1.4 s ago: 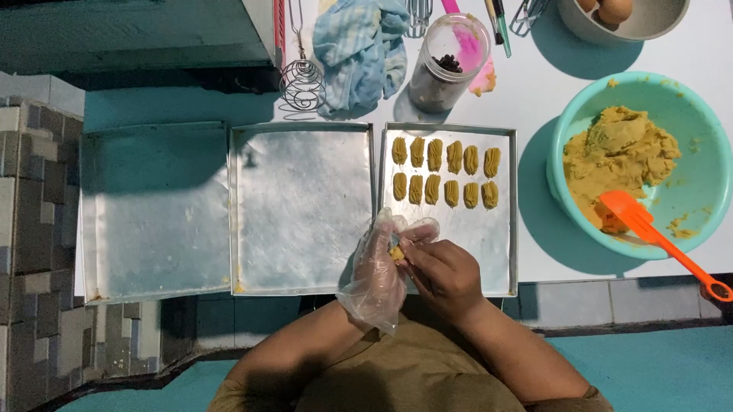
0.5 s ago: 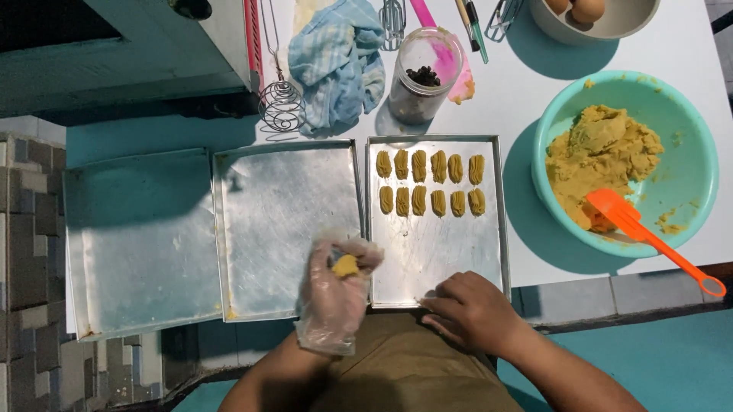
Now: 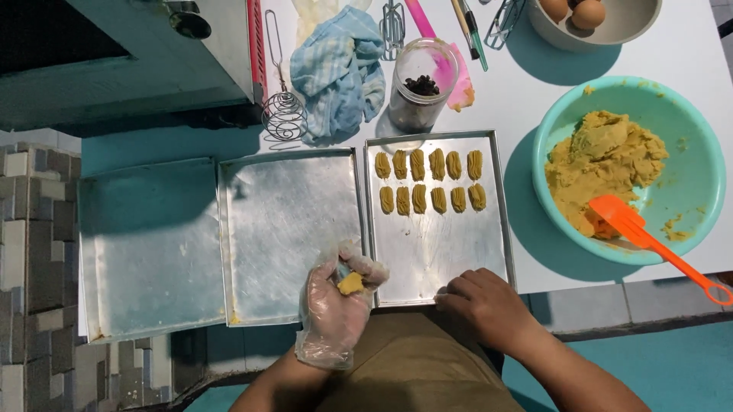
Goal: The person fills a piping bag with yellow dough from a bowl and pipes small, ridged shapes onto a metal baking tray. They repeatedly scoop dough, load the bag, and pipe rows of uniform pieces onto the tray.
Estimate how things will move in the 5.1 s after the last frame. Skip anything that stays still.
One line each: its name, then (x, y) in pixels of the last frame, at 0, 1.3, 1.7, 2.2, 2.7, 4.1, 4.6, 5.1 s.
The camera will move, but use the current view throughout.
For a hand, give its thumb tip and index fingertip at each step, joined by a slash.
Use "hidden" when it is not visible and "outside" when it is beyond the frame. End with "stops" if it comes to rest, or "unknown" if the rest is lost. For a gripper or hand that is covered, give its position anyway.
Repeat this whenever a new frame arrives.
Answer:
metal piping nozzle: (342, 272) (325, 280) (331, 279) (331, 280) (331, 274) (406, 289) (405, 277) (407, 277)
small lump of yellow dough: (350, 284) (336, 290) (340, 289) (340, 290) (341, 285) (409, 298) (408, 287) (409, 286)
left hand: (333, 260)/(345, 254) (311, 271)/(326, 255) (315, 267)/(332, 260) (312, 267)/(333, 263) (320, 260)/(338, 261) (423, 283)/(419, 274) (408, 247)/(411, 264) (414, 253)/(418, 260)
right hand: (447, 306)/(439, 299) (477, 280)/(465, 261) (464, 294)/(456, 264) (436, 301)/(422, 277) (386, 333)/(387, 325) (407, 303)/(419, 295) (401, 295)/(409, 288) (405, 292)/(425, 278)

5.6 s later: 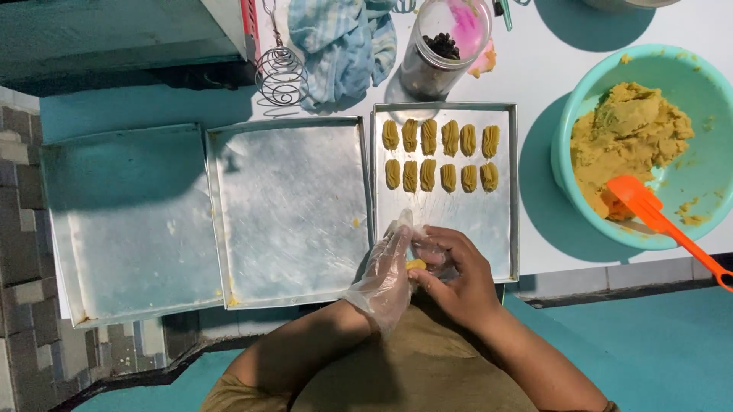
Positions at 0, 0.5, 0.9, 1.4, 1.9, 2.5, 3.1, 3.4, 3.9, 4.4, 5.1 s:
left hand: (418, 237)/(417, 235) (413, 239)/(416, 224) (410, 252)/(411, 227) (408, 227)/(420, 241) (411, 234)/(411, 220) (413, 228)/(417, 234) (428, 248)/(423, 235) (427, 252)/(425, 240) (399, 259)/(400, 251) (425, 258)/(428, 252) (428, 240)/(436, 253)
right hand: (409, 270)/(428, 240) (407, 271)/(411, 245) (408, 271)/(398, 237) (413, 260)/(419, 239) (418, 256)/(426, 241) (414, 246)/(423, 246) (408, 272)/(408, 241) (421, 252)/(418, 237) (413, 258)/(409, 249) (412, 262)/(414, 243) (411, 260)/(417, 236)

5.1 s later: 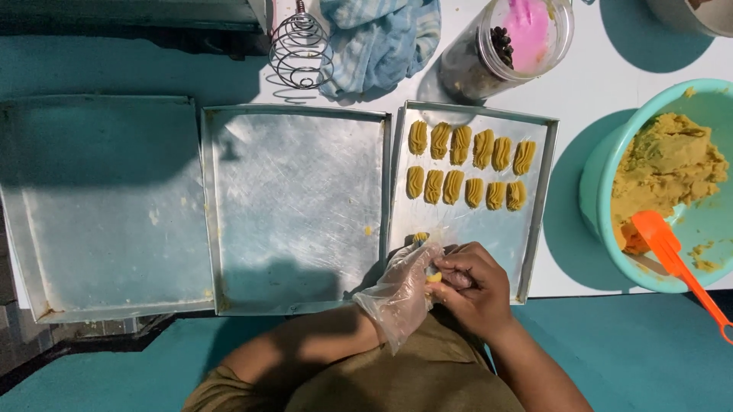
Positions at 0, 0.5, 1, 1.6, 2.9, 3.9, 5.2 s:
metal piping nozzle: (429, 267) (427, 268) (430, 265) (420, 245) (421, 250) (424, 252) (414, 243)
left hand: (440, 255)/(446, 270) (432, 235)/(432, 247) (430, 238)/(435, 248) (430, 242)/(436, 254) (437, 228)/(447, 238) (436, 229)/(447, 242) (437, 238)/(440, 252)
right hand: (428, 287)/(438, 262) (435, 286)/(444, 256) (434, 279)/(437, 257) (437, 271)/(438, 267) (440, 287)/(443, 263) (439, 271)/(454, 257) (433, 270)/(443, 261)

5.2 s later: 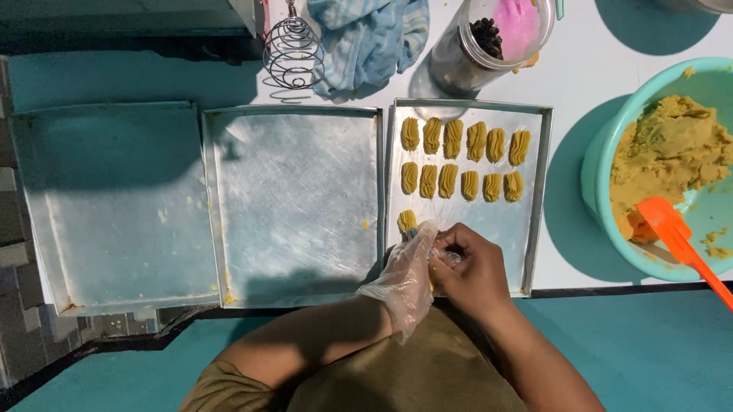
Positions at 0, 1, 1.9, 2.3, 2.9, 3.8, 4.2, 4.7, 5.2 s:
metal piping nozzle: (412, 236) (409, 241) (415, 248) (430, 262) (454, 284) (419, 314) (417, 305) stops
small lump of yellow dough: (432, 275) hidden hidden hidden (400, 343) (329, 284) (335, 285) stops
left hand: (436, 230)/(441, 244) (424, 245)/(417, 254) (423, 238)/(427, 255) (441, 238)/(453, 249) (429, 313)/(429, 328) (338, 274)/(324, 258) (346, 274)/(328, 270) (347, 274)/(330, 272) (341, 272)/(328, 275)
right hand: (430, 261)/(440, 252) (429, 255)/(436, 257) (425, 261)/(423, 243) (424, 268)/(415, 247) (473, 298)/(467, 256) (409, 306)/(417, 247) (412, 301)/(415, 251) (403, 309)/(408, 257) (410, 303)/(413, 261)

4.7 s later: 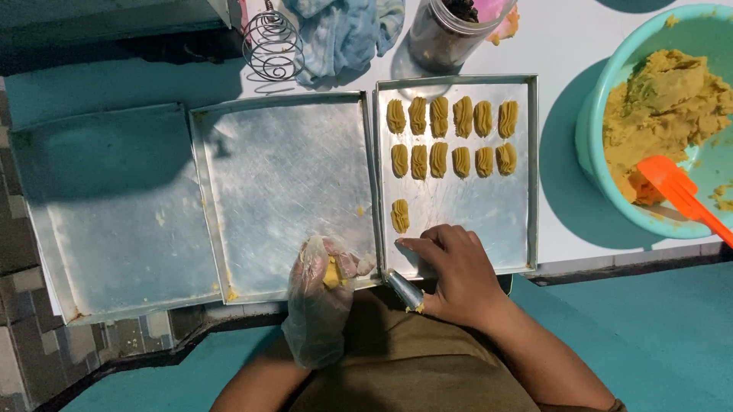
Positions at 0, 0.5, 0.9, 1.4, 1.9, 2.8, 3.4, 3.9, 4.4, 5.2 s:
metal piping nozzle: (404, 290) (408, 290) (420, 256) (410, 265) (406, 246) (381, 228) (393, 230) (413, 242) (406, 255) (393, 259)
small lump of yellow dough: (332, 274) (334, 273) (386, 270) (405, 272) (413, 282) (399, 250) (419, 253) (412, 260) (410, 271) (396, 273)
left hand: (343, 265)/(323, 262) (337, 265)/(323, 266) (378, 254)/(378, 224) (420, 244)/(418, 228) (400, 224)/(430, 230) (360, 220)/(415, 208) (380, 228)/(413, 209) (403, 243)/(417, 215) (392, 223)/(430, 212) (385, 221)/(405, 243)
right hand: (400, 294)/(402, 242) (407, 287)/(406, 245) (418, 260)/(440, 255) (417, 278)/(425, 276) (419, 267)/(424, 256) (402, 277)/(423, 242) (428, 270)/(432, 245) (416, 263)/(432, 249) (426, 283)/(427, 268) (620, 176)/(614, 165)

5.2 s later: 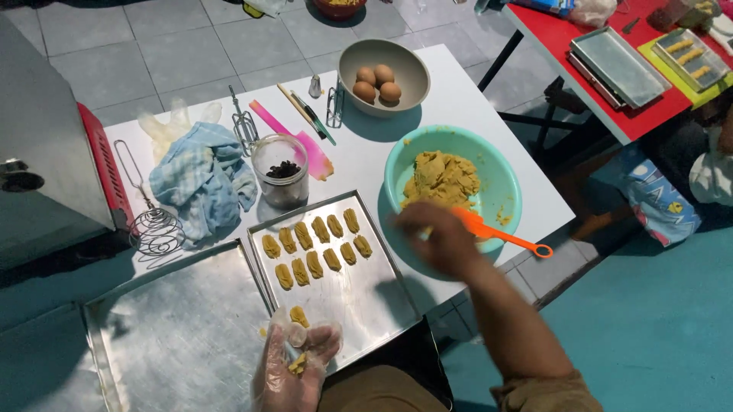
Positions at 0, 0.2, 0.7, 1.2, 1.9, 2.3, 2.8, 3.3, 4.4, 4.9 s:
metal piping nozzle: (291, 353) (293, 352) (297, 356) (300, 359) (300, 373) (293, 374) (307, 365) (319, 359) (316, 361) (310, 364)
small lump of yellow dough: (298, 364) (300, 363) (304, 366) (306, 369) (308, 383) (300, 383) (313, 374) (325, 367) (323, 369) (316, 372)
left hand: (273, 323)/(298, 335) (276, 329)/(304, 342) (283, 329)/(307, 342) (287, 337)/(313, 344) (286, 343)/(311, 360) (278, 345)/(316, 352) (315, 351)/(325, 345) (334, 358)/(316, 329) (337, 355)/(335, 345) (330, 355)/(323, 345)
right hand: (402, 228)/(394, 223) (434, 175)/(445, 155) (444, 175)/(445, 181) (420, 221)/(411, 188) (405, 192)/(409, 195) (429, 198)/(412, 190) (424, 200)/(415, 188) (413, 201)/(420, 192) (413, 190)/(413, 188) (418, 198)/(421, 202)

